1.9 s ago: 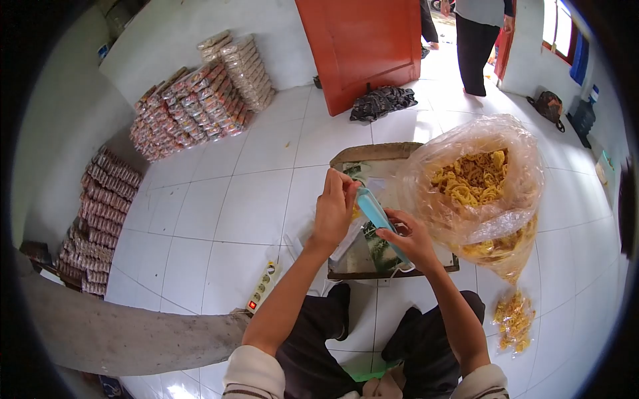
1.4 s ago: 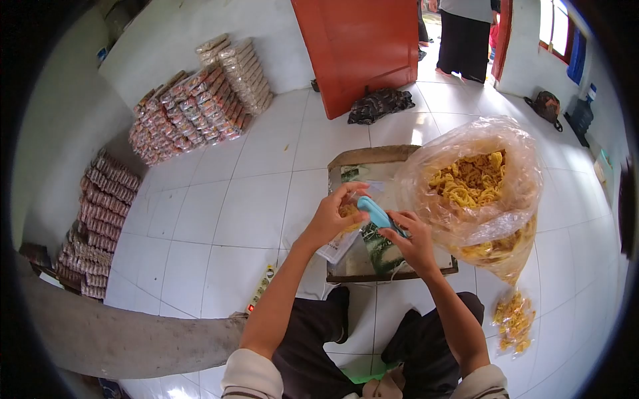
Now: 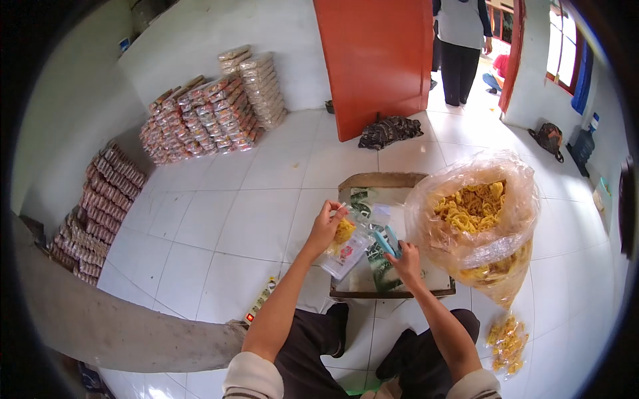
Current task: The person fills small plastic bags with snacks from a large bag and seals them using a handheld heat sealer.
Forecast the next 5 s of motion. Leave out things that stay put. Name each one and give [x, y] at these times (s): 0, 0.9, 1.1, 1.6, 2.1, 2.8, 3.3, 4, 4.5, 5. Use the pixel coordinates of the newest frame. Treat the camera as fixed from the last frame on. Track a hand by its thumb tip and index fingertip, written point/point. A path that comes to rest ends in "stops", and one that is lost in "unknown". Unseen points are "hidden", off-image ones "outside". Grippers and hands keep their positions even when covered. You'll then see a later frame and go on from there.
light blue handheld heat sealer: [390, 244] [399, 277] [399, 277] [399, 277] [399, 277] [392, 244] [385, 250] [381, 246] stops
small clear plastic snack bag: [345, 227] [379, 258] [394, 270] [378, 262] [361, 245] [340, 228] [347, 244] [345, 249] [352, 244] [339, 237]
left hand: [342, 207]/[342, 210] [368, 230]/[370, 231] [382, 233]/[389, 233] [380, 232]/[380, 232] [359, 223]/[355, 222] [338, 209]/[334, 209] [350, 221]/[346, 218] [364, 234]/[358, 224] [371, 239]/[365, 227] [340, 217]/[339, 219]
right hand: [385, 255]/[398, 243] [388, 242]/[388, 237] [392, 247]/[387, 244] [403, 234]/[400, 228] [389, 235]/[388, 236] [385, 249]/[393, 238] [387, 260]/[386, 243] [384, 257]/[385, 243] [385, 258]/[387, 240] [381, 251]/[383, 240]

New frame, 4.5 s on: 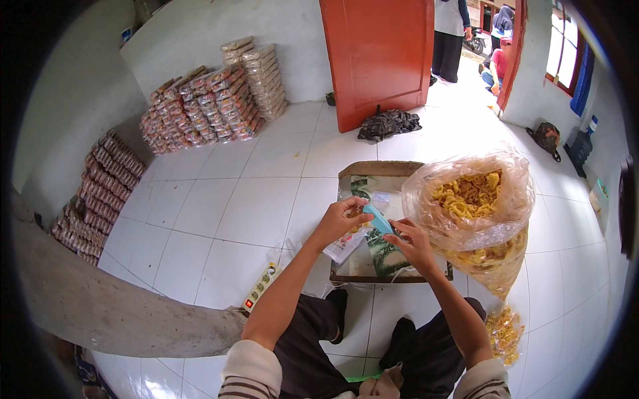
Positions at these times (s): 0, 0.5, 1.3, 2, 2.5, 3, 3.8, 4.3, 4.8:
light blue handheld heat sealer: [383, 224] [385, 227] [396, 246] stops
small clear plastic snack bag: [356, 219] [343, 215] [391, 204] [532, 333] [526, 332] [529, 330] hidden hidden hidden
small clear plastic snack bag: hidden hidden hidden hidden hidden hidden [369, 218] [375, 206] [372, 192]
left hand: [373, 217]/[367, 207] [343, 198]/[341, 200] [377, 175]/[383, 177] [528, 333]/[526, 320] [520, 332]/[519, 325] [499, 294]/[503, 286] [360, 212]/[358, 208] [374, 194]/[370, 190] [368, 181]/[368, 173]
right hand: [387, 237]/[388, 221] [382, 231]/[384, 222] [395, 226]/[396, 217] [521, 341]/[524, 338] [517, 345]/[522, 345] [517, 305]/[513, 302] [377, 214]/[378, 208] [379, 196]/[379, 196] [379, 181]/[376, 171]

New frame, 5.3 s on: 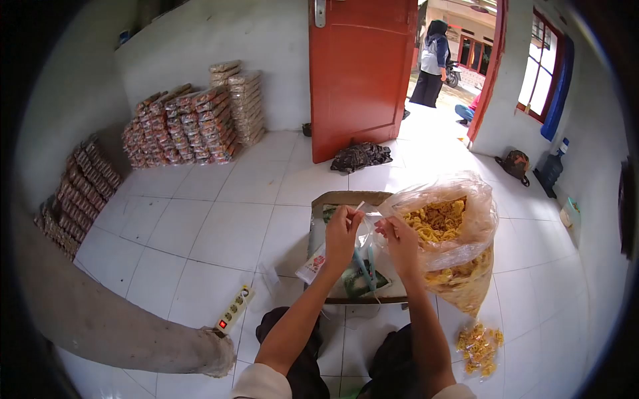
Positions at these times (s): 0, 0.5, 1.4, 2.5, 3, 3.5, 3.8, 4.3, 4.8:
small clear plastic snack bag: [368, 225] [385, 238] [394, 251] [380, 231] [410, 237] [401, 218] [403, 220] [404, 221] [408, 225]
yellow snack cracker: hidden hidden hidden hidden hidden hidden hidden [429, 211] [412, 225]
left hand: [362, 213]/[357, 218] [383, 225]/[374, 224] [392, 255]/[391, 240] [390, 242]/[385, 232] [410, 242]/[408, 231] [398, 225]/[396, 217] [400, 225]/[398, 218] [407, 231]/[404, 219] [404, 232]/[405, 215]
right hand: [382, 224]/[380, 221] [396, 228]/[398, 217] [405, 254]/[398, 245] [437, 247]/[430, 241] [417, 238]/[415, 230] [419, 213]/[427, 210] [430, 213]/[432, 215] [437, 210]/[436, 207] [420, 220]/[420, 219]

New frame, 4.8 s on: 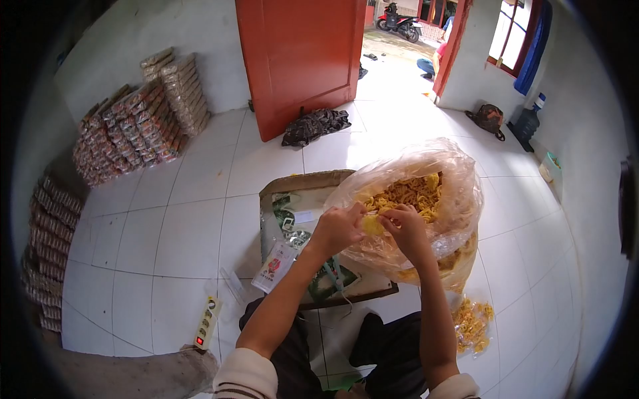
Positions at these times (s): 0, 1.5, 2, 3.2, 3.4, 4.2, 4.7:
small clear plastic snack bag: [367, 225] [367, 225] [369, 224] [353, 213] [352, 212] [353, 217] [367, 221]
yellow snack cracker: hidden [391, 210] [370, 221] hidden hidden hidden hidden
left hand: [364, 232]/[363, 212] [375, 236]/[365, 213] [383, 238]/[367, 212] [366, 225]/[351, 208] [364, 222]/[350, 208] [362, 226]/[351, 211] [374, 231]/[362, 214]
right hand: [383, 218]/[384, 216] [405, 203]/[405, 196] [378, 215]/[381, 210] [398, 196]/[400, 190] [383, 201]/[389, 192] [387, 208]/[388, 202] [412, 185]/[410, 184]

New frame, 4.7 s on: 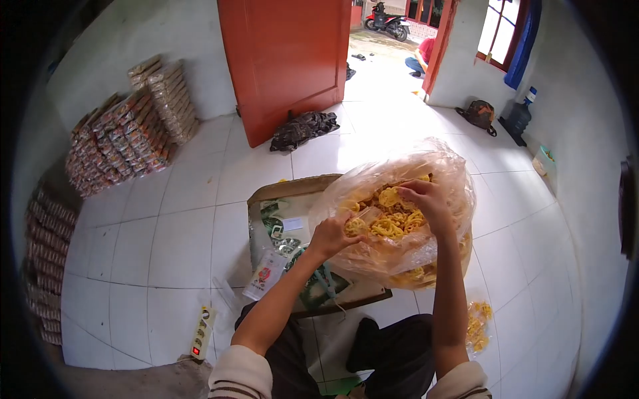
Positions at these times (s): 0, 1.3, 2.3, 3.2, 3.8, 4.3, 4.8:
small clear plastic snack bag: [355, 227] [357, 221] [357, 226] [323, 244] [305, 280] [295, 282] [286, 265]
yellow snack cracker: [390, 197] [367, 214] hidden hidden hidden hidden hidden
left hand: [363, 238]/[350, 220] [369, 231]/[358, 215] [365, 220]/[364, 212] [329, 235]/[326, 219] [294, 253]/[307, 242] [285, 253]/[290, 256] [265, 233]/[270, 236]
right hand: [400, 189]/[399, 188] [390, 208]/[390, 203] [367, 209]/[370, 205] [340, 211]/[345, 207] [318, 257]/[323, 249] [304, 262]/[312, 253] [313, 238]/[316, 233]

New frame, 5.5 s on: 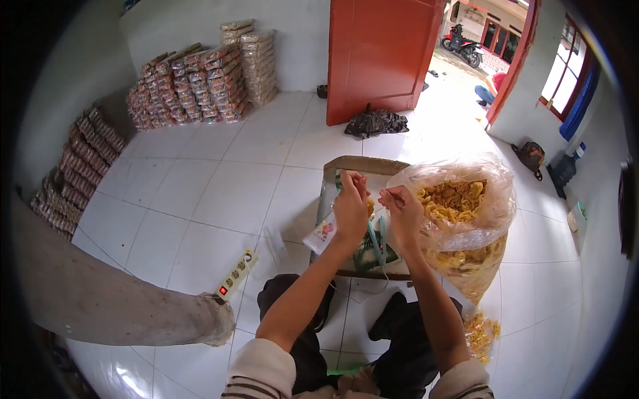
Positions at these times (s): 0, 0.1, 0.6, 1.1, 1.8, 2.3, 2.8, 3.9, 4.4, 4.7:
light blue handheld heat sealer: [378, 241] [378, 241] [377, 234] [370, 230] [387, 222] [383, 219] [385, 214] [392, 219] [370, 237] [371, 238]
small clear plastic snack bag: [370, 203] [368, 207] [350, 206] [345, 198] [362, 201] [361, 206] [357, 216] [353, 202] [329, 194] [332, 196]
left hand: [366, 177]/[358, 179] [365, 182]/[355, 183] [351, 196]/[343, 194] [344, 176]/[336, 177] [364, 180]/[354, 180] [365, 185]/[354, 182] [378, 213]/[376, 196] [353, 182]/[349, 184] [323, 177]/[316, 177] [327, 177]/[321, 178]
right hand: [382, 191]/[384, 192] [381, 198]/[381, 199] [373, 241]/[390, 238] [364, 227]/[372, 225] [386, 233]/[389, 215] [382, 229]/[385, 213] [386, 228]/[391, 210] [385, 225]/[393, 211] [365, 244]/[379, 233] [368, 239]/[382, 233]

